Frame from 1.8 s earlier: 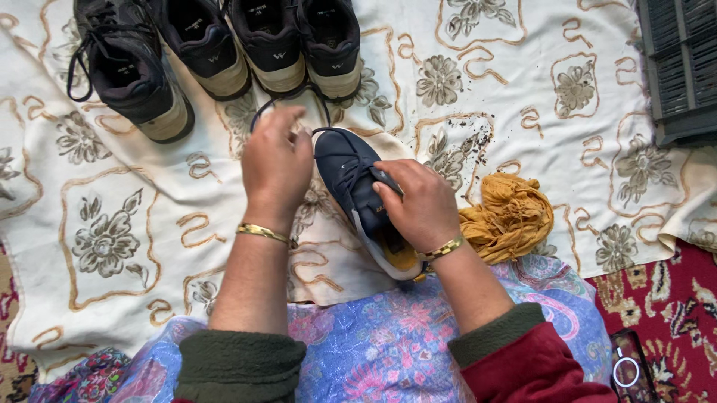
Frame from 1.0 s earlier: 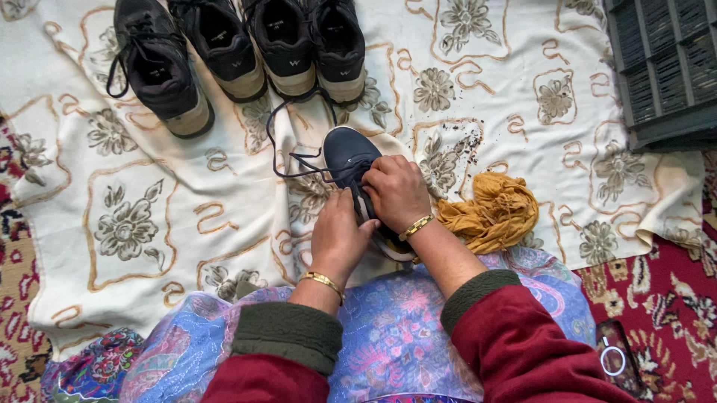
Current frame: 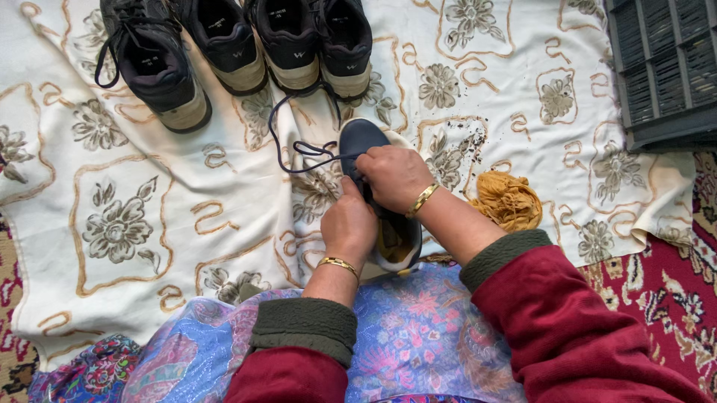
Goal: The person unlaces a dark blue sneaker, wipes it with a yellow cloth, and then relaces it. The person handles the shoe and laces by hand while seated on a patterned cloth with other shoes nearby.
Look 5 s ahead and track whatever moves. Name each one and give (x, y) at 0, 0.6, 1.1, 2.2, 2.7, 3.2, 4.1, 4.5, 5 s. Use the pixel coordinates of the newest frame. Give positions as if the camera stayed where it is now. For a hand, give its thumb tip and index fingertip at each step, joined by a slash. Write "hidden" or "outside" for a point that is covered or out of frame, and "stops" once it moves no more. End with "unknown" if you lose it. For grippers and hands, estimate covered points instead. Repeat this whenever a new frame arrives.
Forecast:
dark blue sneaker: (378, 196) (395, 202) (394, 203) (397, 204) stops
dark blue shoelace: (307, 154) (339, 163) (340, 166) (354, 170) (352, 170) (380, 162) (352, 182) (354, 183) (374, 172)
left hand: (361, 202)/(346, 187) (367, 211)/(360, 182) (374, 207)/(354, 187) (375, 212)/(358, 187) (380, 208)/(365, 198) (378, 211)/(366, 196) (381, 201)/(367, 194) (385, 204)/(369, 194) (390, 208)/(379, 199)
right hand: (370, 178)/(367, 172) (411, 147)/(414, 142) (384, 169)/(372, 162) (440, 129)/(427, 107) (377, 182)/(382, 175) (461, 92)/(469, 100) (373, 179)/(383, 173) (372, 182)/(387, 186) (359, 234)/(375, 238)

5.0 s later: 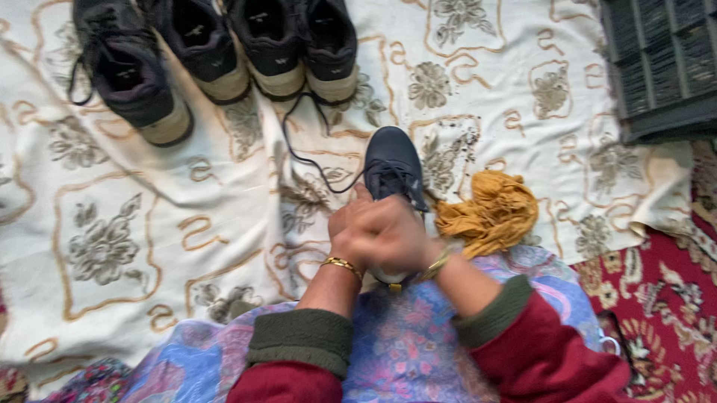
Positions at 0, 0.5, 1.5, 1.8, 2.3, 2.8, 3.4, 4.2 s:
dark blue sneaker: (393, 199) (401, 203) (392, 205) (388, 208) (386, 213) (385, 201) (372, 195) (368, 190)
dark blue shoelace: (361, 177) (378, 170) (386, 167) (383, 170) (380, 173) (384, 165) (390, 175) (386, 166)
left hand: (382, 208)/(371, 199) (374, 210)/(364, 192) (386, 197)/(377, 169) (382, 203)/(352, 170) (378, 206)/(352, 187) (365, 185)/(362, 175) (352, 177)/(351, 149) (386, 208)/(372, 207)
right hand: (348, 242)/(365, 244) (445, 138)/(445, 153) (403, 176)/(400, 167) (395, 174)/(400, 174) (387, 172)/(391, 171) (392, 183)/(404, 176) (405, 175)/(410, 189) (392, 188)/(418, 207)

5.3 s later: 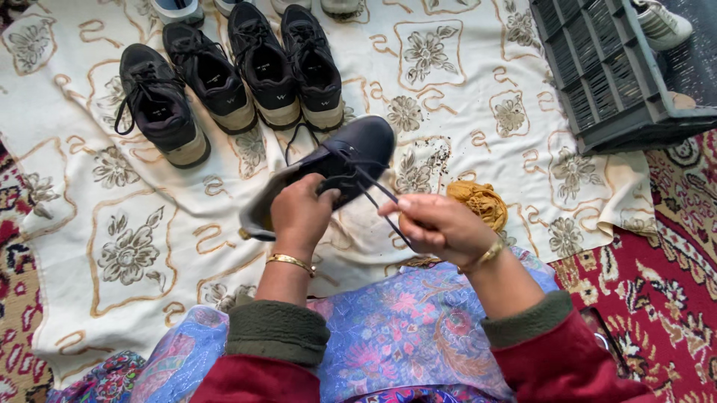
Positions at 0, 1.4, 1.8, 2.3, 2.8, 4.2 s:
dark blue sneaker: (325, 177) (316, 181) (309, 176) (380, 203) (379, 209) (360, 214)
dark blue shoelace: (364, 185) (387, 176) (398, 150) (368, 148) (371, 153) (349, 178)
left hand: (338, 191)/(325, 181) (327, 192)/(314, 185) (327, 187)/(312, 190) (389, 220)/(390, 209) (364, 218)/(351, 198) (329, 207)/(335, 188)
right hand: (406, 201)/(383, 211) (477, 200)/(474, 197) (480, 191)/(476, 198) (400, 153)/(402, 132) (383, 184)/(392, 180) (380, 199)/(380, 211)

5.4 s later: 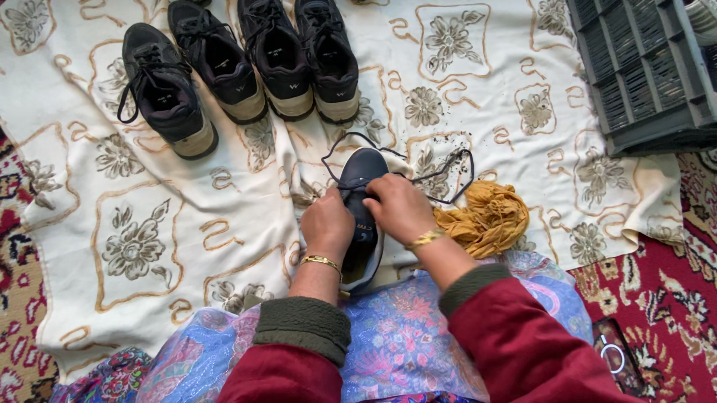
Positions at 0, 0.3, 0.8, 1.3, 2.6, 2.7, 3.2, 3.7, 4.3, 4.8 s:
dark blue shoelace: (394, 168) (395, 167) (395, 168) (387, 181) (385, 182) (386, 193) (398, 187) (405, 198) (408, 196) (403, 207)
left hand: (340, 205)/(336, 202) (337, 202)/(334, 200) (340, 203)/(335, 178) (323, 201)/(327, 197) (321, 195)/(324, 192) (321, 193)/(325, 189) (327, 189)/(323, 190) (341, 199)/(337, 197) (348, 193)/(344, 193) (347, 190)/(341, 190)
right hand: (367, 202)/(372, 192) (356, 194)/(363, 185) (350, 196)/(359, 189) (362, 236)/(381, 243) (416, 189)/(419, 176) (366, 191)/(364, 176) (336, 190)/(345, 190) (350, 208)/(359, 209) (356, 204)/(360, 206) (380, 180)/(381, 187)

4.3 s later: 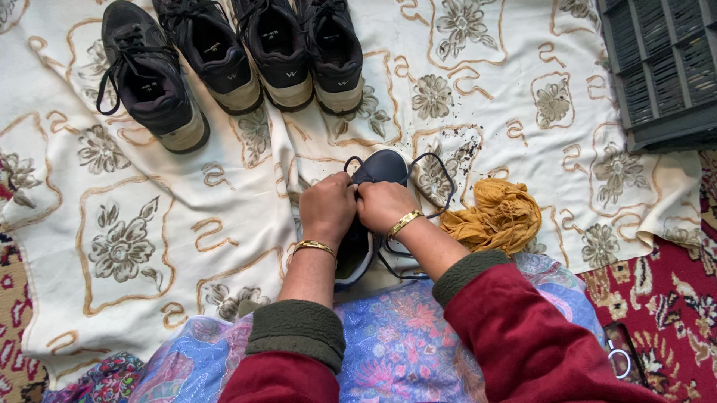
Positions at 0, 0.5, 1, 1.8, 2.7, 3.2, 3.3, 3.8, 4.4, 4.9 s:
dark blue sneaker: (363, 217) (364, 216) (369, 214) (363, 198) (354, 196) (356, 205) (356, 205) (354, 204) (358, 214) (363, 211)
dark blue shoelace: (417, 190) (411, 203) (414, 196) (443, 115) stops
yellow cloth: (496, 218) (496, 218) (496, 218) (496, 229) (380, 196) (369, 215) (371, 215) (380, 188) (374, 203) (365, 135)
left hand: (353, 186)/(348, 186) (352, 182)/(345, 182) (364, 195)/(348, 195) (347, 190)/(331, 194) (342, 195)/(364, 187) (326, 203)/(352, 189) (326, 202)/(353, 191) (332, 195)/(353, 183) (330, 193)/(355, 178) (354, 196)/(368, 184)
right hand: (361, 197)/(365, 199) (387, 173)/(388, 180) (387, 185)/(399, 184) (480, 204)/(524, 171) (358, 186)/(351, 165) (366, 204)/(364, 198) (365, 200)/(358, 193) (385, 167)/(391, 158) (364, 206)/(373, 189) (377, 143)/(371, 120)

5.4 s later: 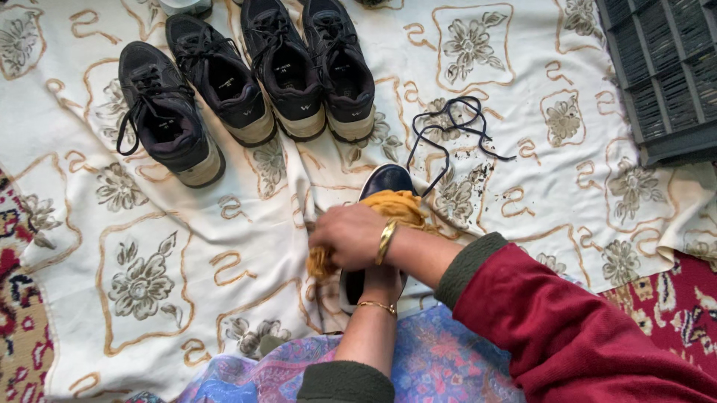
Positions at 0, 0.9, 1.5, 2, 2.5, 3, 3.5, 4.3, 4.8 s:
dark blue sneaker: (379, 229) (359, 213) (335, 223) (330, 221) (332, 221) (337, 221) (343, 216) (385, 197) (460, 254)
yellow cloth: (364, 224) (370, 243) (339, 233) (341, 209) (338, 194) (330, 210) (336, 217) (448, 237) (433, 314)
left hand: (386, 229)/(388, 216) (320, 202)/(343, 193) (276, 207)/(310, 196) (271, 202)/(311, 186) (273, 203)/(311, 186) (295, 196)/(315, 182) (288, 203)/(317, 183) (308, 185)/(363, 168) (456, 245)/(455, 235)
right hand: (336, 252)/(318, 243) (377, 246)/(385, 225) (350, 245)/(353, 225) (356, 203)/(350, 179) (353, 205)/(351, 175) (338, 194)/(323, 180) (333, 212)/(340, 197) (447, 229)/(444, 222) (541, 241)/(476, 238)

